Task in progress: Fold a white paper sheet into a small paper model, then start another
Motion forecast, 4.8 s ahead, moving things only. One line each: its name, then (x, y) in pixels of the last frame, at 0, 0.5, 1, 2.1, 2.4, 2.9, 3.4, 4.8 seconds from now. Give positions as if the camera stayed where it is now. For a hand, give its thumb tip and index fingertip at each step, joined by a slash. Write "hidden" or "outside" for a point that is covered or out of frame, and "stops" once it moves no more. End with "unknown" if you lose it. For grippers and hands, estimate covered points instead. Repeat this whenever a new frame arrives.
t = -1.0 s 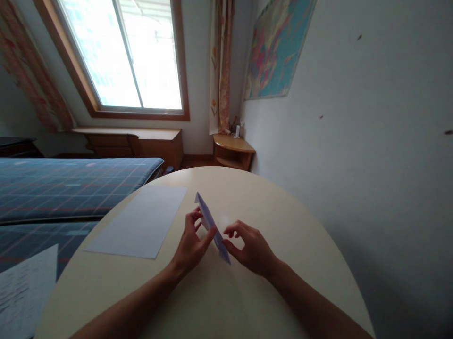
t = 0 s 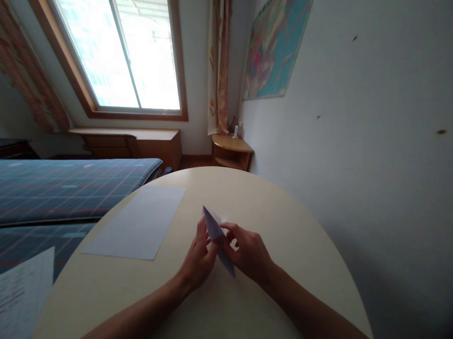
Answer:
folded white paper model: (218, 238) (220, 242) (222, 245) (225, 238) (227, 236) (228, 228) (221, 228) (228, 232)
left hand: (218, 235)/(212, 214) (215, 241)/(216, 215) (213, 241)/(214, 216) (214, 230)/(216, 215) (213, 227)/(221, 219) (221, 231)/(227, 226) (215, 226)/(218, 229) (223, 238)/(219, 220)
right hand: (223, 239)/(220, 227) (224, 240)/(218, 223) (227, 239)/(218, 216) (238, 232)/(224, 216) (243, 233)/(225, 219) (238, 224)/(232, 206) (236, 233)/(230, 218) (230, 227)/(235, 215)

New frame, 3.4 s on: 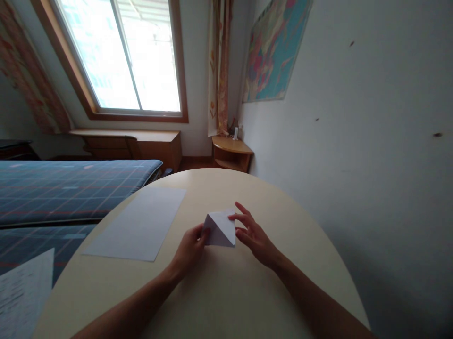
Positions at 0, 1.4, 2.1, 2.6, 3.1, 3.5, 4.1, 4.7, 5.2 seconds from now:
folded white paper model: (221, 229) (228, 233) (220, 241) (222, 247) (221, 249) (224, 253) (226, 254) (224, 254) (222, 253)
left hand: (215, 227)/(218, 230) (223, 238)/(219, 221) (216, 228)/(217, 229) (214, 226)/(217, 220) (211, 230)/(207, 210) (217, 238)/(215, 213) (215, 237)/(213, 213) (215, 232)/(222, 229) (218, 233)/(224, 237)
right hand: (236, 234)/(230, 219) (230, 228)/(235, 216) (227, 238)/(228, 231) (228, 233)/(223, 223) (226, 236)/(219, 224) (226, 236)/(223, 231) (227, 234)/(223, 229) (227, 236)/(227, 233) (228, 240)/(228, 238)

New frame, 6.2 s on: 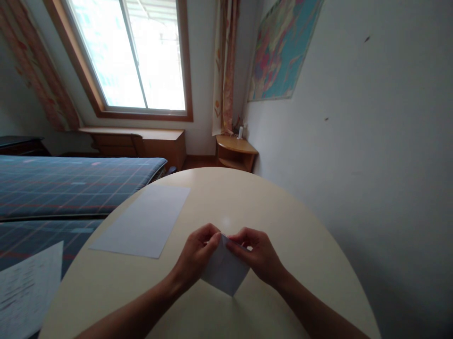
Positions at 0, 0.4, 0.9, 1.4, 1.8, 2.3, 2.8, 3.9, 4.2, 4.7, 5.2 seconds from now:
folded white paper model: (226, 266) (227, 267) (230, 263) (231, 261) (233, 257) (235, 252) (234, 229) (227, 219) (230, 218) (232, 219) (228, 242)
left hand: (223, 233)/(220, 246) (225, 234)/(225, 243) (226, 234)/(221, 246) (224, 233)/(217, 246) (222, 235)/(217, 246) (220, 234)/(216, 244) (212, 220)/(227, 224) (227, 234)/(225, 221) (228, 237)/(227, 220) (226, 232)/(225, 221) (220, 227)/(224, 233)
right hand: (227, 243)/(228, 245) (228, 241)/(234, 243) (233, 238)/(238, 241) (236, 235)/(241, 238) (239, 233)/(243, 237) (243, 230)/(248, 233) (251, 237)/(250, 240) (236, 239)/(232, 233) (233, 235)/(238, 226) (233, 235)/(236, 215) (229, 245)/(227, 227)

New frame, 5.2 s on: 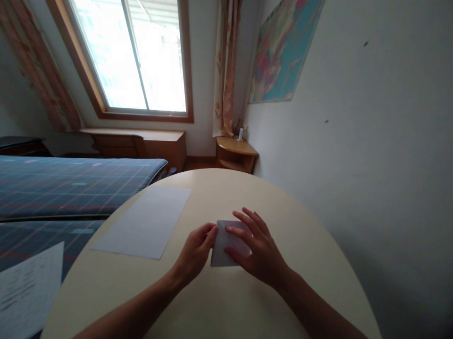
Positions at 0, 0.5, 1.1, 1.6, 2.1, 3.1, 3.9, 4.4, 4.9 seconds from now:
folded white paper model: (229, 243) (230, 249) (231, 254) (231, 255) (235, 252) (235, 249) (235, 248) (234, 245) (233, 243)
left hand: (221, 228)/(225, 234) (224, 233)/(230, 231) (224, 232)/(232, 230) (227, 235)/(233, 236) (226, 242)/(229, 245) (230, 248)/(235, 247) stops
right hand: (230, 246)/(228, 229) (231, 244)/(228, 225) (233, 245)/(227, 236) (234, 241)/(230, 236) (237, 240)/(234, 239) (237, 246)/(237, 249) (238, 245)/(237, 247) stops

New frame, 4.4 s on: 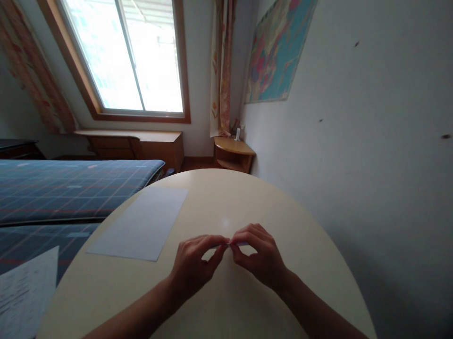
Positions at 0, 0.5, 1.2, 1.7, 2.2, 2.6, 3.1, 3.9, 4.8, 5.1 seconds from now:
folded white paper model: (230, 244) (229, 242) (226, 236) (223, 235) (227, 240) (228, 233) (230, 236) (223, 243) stops
left hand: (224, 246)/(229, 243) (224, 246)/(229, 244) (212, 230)/(216, 232) (208, 222)/(207, 224) (212, 221)/(208, 225) (212, 222)/(206, 226) (218, 235)/(214, 237) (212, 242)/(220, 230) (215, 273)/(226, 235) (216, 252)/(224, 236)
right hand: (234, 243)/(233, 246) (233, 241)/(232, 243) (244, 234)/(243, 237) (246, 228)/(244, 226) (238, 221)/(236, 226) (237, 225)/(235, 224) (241, 221)/(240, 215) (222, 263)/(212, 242) (232, 266)/(222, 235) (230, 261)/(223, 256)

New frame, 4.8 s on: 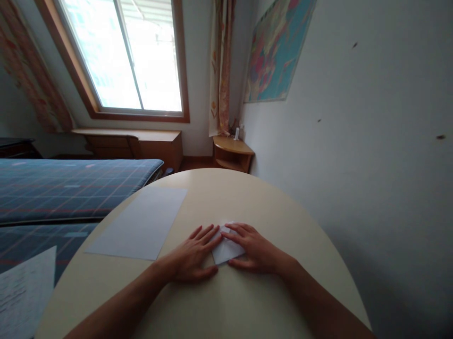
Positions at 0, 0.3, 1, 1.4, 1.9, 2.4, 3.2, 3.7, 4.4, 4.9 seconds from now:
folded white paper model: (225, 245) (224, 242) (226, 239) (223, 240) (223, 240) (223, 240) (224, 238) (222, 241) (225, 249) (224, 226)
left hand: (214, 271)/(225, 234) (215, 251)/(223, 235) (222, 254)/(226, 234) (223, 254)/(227, 231) (217, 244)/(222, 228) (215, 244)/(222, 228) (217, 245)/(222, 229) (216, 244)/(219, 225) (213, 227)/(214, 229) (214, 229)/(215, 223)
right hand: (231, 265)/(221, 234) (229, 260)/(222, 254) (233, 247)/(229, 231) (228, 242)/(220, 224) (223, 238)/(218, 223) (222, 243)/(218, 220) (220, 244)/(219, 217) (222, 242)/(222, 221) (224, 236)/(224, 230) (228, 234)/(224, 232)

